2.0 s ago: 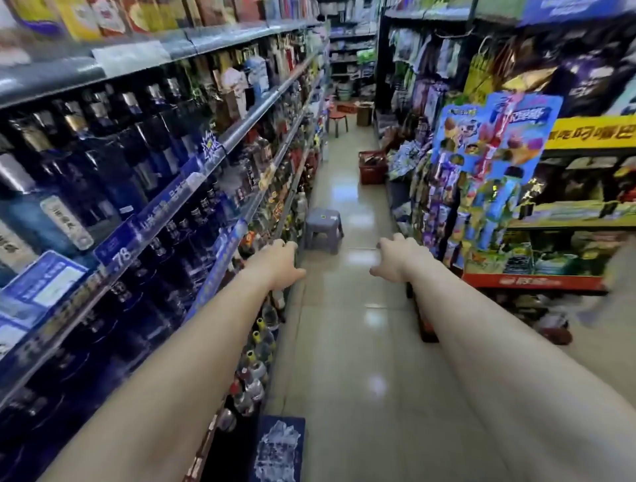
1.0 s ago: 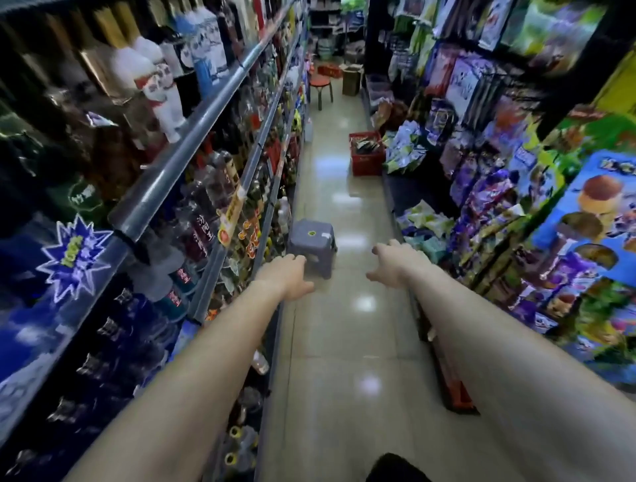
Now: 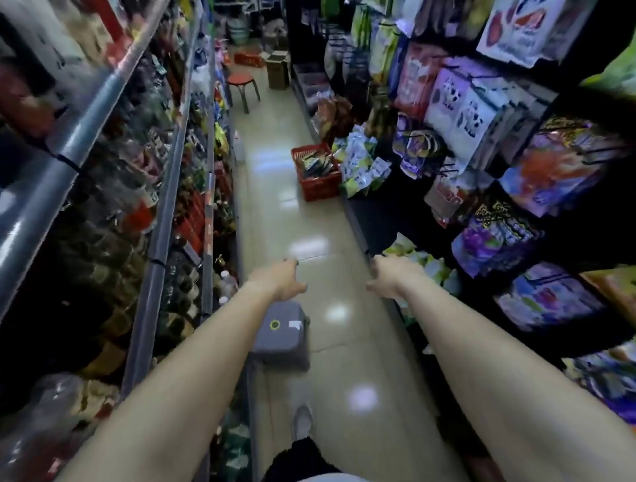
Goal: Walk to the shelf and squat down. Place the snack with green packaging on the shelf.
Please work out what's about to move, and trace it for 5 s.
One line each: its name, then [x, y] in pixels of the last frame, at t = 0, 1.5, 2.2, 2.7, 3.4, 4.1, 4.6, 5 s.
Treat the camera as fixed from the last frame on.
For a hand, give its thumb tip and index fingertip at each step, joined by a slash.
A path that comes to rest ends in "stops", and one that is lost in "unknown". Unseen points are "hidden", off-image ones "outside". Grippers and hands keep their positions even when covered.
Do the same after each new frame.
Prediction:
olive-green and white snack bag: hidden [443, 341] [443, 341] [443, 341] [443, 341] [450, 342] [443, 344] [433, 352]
left hand: [306, 283]/[296, 260] [460, 182]/[470, 178] [425, 250]/[438, 247] [412, 301]/[427, 299] [418, 309]/[434, 308] [433, 324]/[448, 324] [434, 324]/[446, 324] [426, 345]/[452, 347]
right hand: [369, 284]/[377, 269] [492, 209]/[517, 222] [435, 274]/[449, 288] [414, 334]/[430, 345] [413, 342]/[428, 351] [429, 339]/[450, 355] [447, 354]/[449, 358] [448, 361]/[447, 366]

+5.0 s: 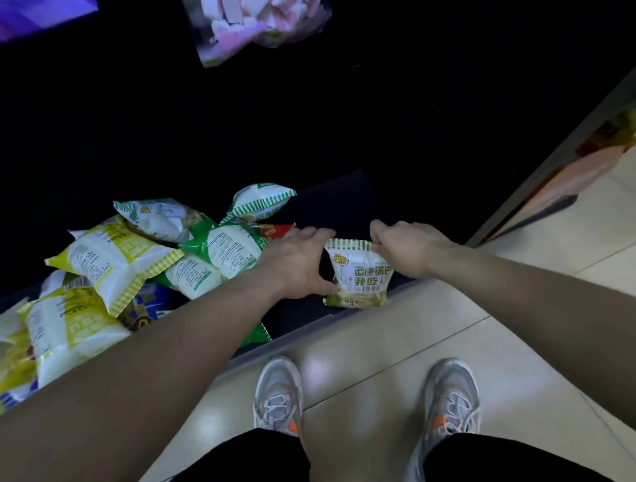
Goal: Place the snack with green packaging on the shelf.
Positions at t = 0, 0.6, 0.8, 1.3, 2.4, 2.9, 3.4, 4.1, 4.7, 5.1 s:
olive-green and white snack bag: [359, 273] [367, 221] [357, 189] [361, 158] [349, 148] stops
green and white snack bag: [234, 248] [234, 248] [234, 248] [234, 248] [234, 248] [235, 258] [218, 216] [320, 256] [372, 185] [377, 180]
left hand: [337, 290]/[333, 226] [358, 228]/[342, 191] [352, 196]/[334, 162] [352, 159]/[345, 127] [237, 262]/[218, 225] [223, 263]/[207, 227] [137, 209]/[131, 202] [317, 258]/[297, 210] [373, 184]/[352, 153] [377, 178]/[357, 150]
right hand: [370, 240]/[381, 243] [399, 212]/[405, 201] [399, 218]/[404, 205] [389, 217]/[391, 207] [273, 246]/[284, 229] [257, 292]/[249, 227] [234, 191]/[245, 181] [325, 212]/[327, 196] [390, 251]/[398, 231] [384, 259]/[390, 242]

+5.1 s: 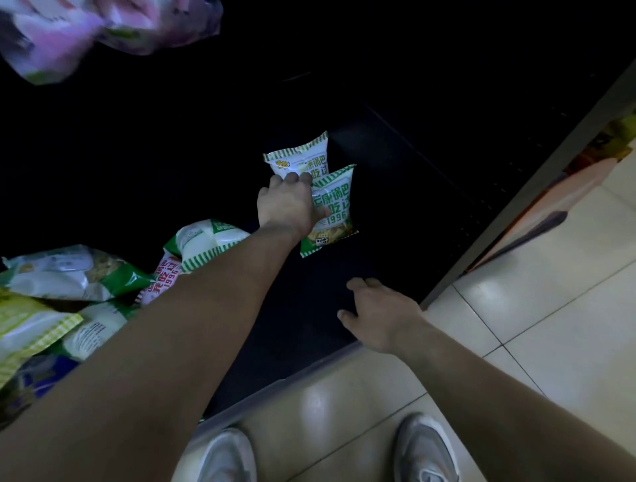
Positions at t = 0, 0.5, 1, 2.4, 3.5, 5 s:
green and white snack bag: [331, 211] [319, 203] stops
green and white snack bag: [207, 242] [207, 242] [189, 247] [275, 315] [335, 241] [350, 240]
left hand: [331, 208]/[306, 176] [197, 256]/[172, 204] [145, 305]/[114, 260] [218, 315]/[201, 264] [333, 243]/[303, 208] [55, 387]/[43, 316]
right hand: [340, 309]/[350, 285] [301, 263]/[314, 228] [212, 272]/[208, 234] [282, 341]/[273, 271] [382, 333]/[395, 279] [169, 371]/[185, 322]

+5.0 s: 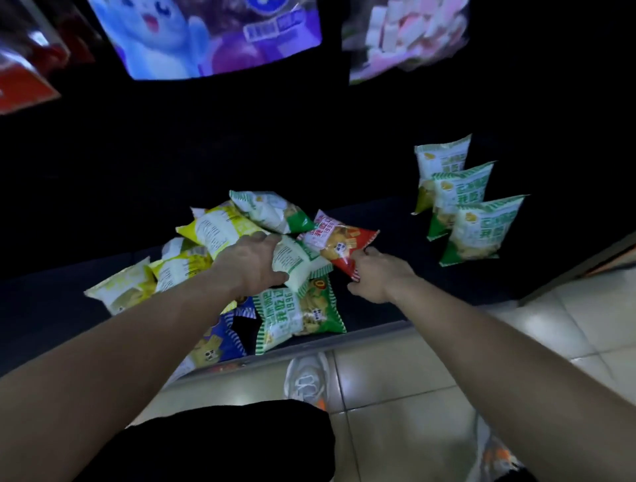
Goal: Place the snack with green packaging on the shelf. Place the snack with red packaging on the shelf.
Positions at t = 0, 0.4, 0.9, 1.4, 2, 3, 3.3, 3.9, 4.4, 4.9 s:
green and white snack bag: [298, 262] [286, 260] [298, 243] [397, 248] [448, 250] [507, 257] [506, 263] stops
left hand: [290, 273]/[279, 229] [270, 282]/[261, 241] [264, 275]/[252, 237] [339, 264]/[319, 198] [474, 277]/[448, 226] [526, 251]/[503, 229] [530, 260]/[510, 235] [485, 267]/[467, 221] [314, 253]/[307, 216] [313, 254]/[302, 225]
right hand: [347, 285]/[353, 257] [283, 291]/[303, 252] [316, 225]/[317, 215] [417, 207]/[421, 204] [488, 275]/[494, 203] [579, 311]/[595, 281] [580, 322]/[592, 300] [551, 323]/[556, 295] [388, 269]/[395, 243] [351, 256]/[370, 223]

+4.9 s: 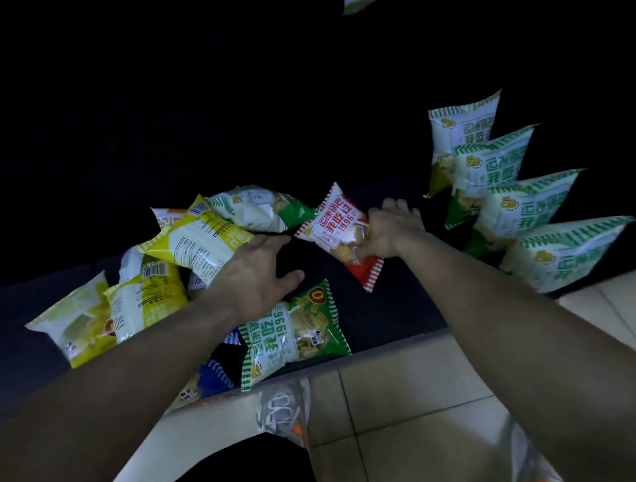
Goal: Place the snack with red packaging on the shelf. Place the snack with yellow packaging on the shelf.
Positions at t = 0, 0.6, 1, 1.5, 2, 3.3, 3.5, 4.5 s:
red and white snack bag: [343, 235] [391, 236] [408, 227] [400, 179] [404, 161] [393, 149] stops
green and white snack bag: [258, 209] [258, 209] [258, 209] [258, 209] [258, 209] [255, 220] [256, 219] [322, 290]
left hand: [303, 268]/[287, 228] [368, 280]/[330, 208] [405, 247]/[376, 191] [401, 188]/[382, 143] [396, 168]/[375, 128] [223, 255]/[198, 209] [225, 254]/[201, 210] [278, 296]/[269, 249]
right hand: [352, 258]/[372, 215] [423, 293]/[417, 215] [438, 264]/[455, 193] [450, 254]/[451, 213] [454, 252]/[454, 211] [249, 249]/[267, 216] [274, 232]/[275, 222] [328, 295]/[306, 246]

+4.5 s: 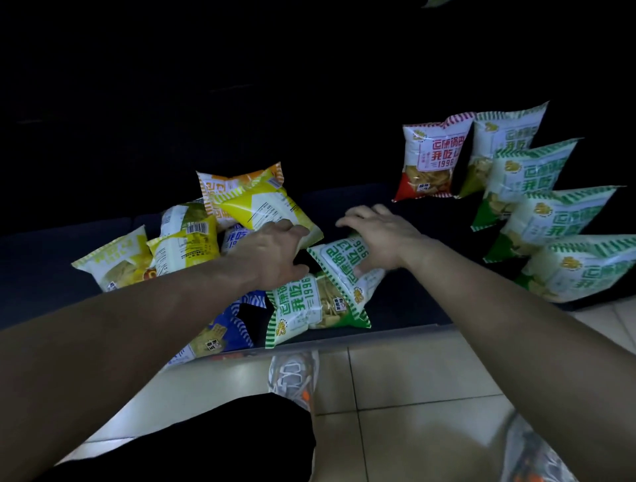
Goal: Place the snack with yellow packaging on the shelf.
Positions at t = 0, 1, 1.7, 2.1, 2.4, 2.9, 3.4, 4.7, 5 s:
green and white snack bag: [348, 268] [450, 224] [461, 197] [460, 197] [462, 199] [463, 196] [459, 187] stops
green and white snack bag: [313, 306] [313, 306] [313, 306] [313, 306] [313, 306] [313, 306] [313, 306] [320, 302] [345, 267]
left hand: [311, 265]/[306, 222] [425, 228]/[409, 184] [452, 182]/[438, 154] [447, 191]/[435, 160] [464, 207]/[451, 156] [462, 198]/[460, 152] [398, 218]/[391, 158] [251, 276]/[244, 234] [267, 278]/[260, 226]
right hand: [354, 273]/[338, 225] [446, 216]/[466, 177] [577, 222]/[580, 199] [559, 217]/[561, 199] [558, 227]/[561, 207] [558, 231]/[560, 212] [503, 238]/[504, 210] [327, 322]/[319, 273] [369, 307]/[360, 241]

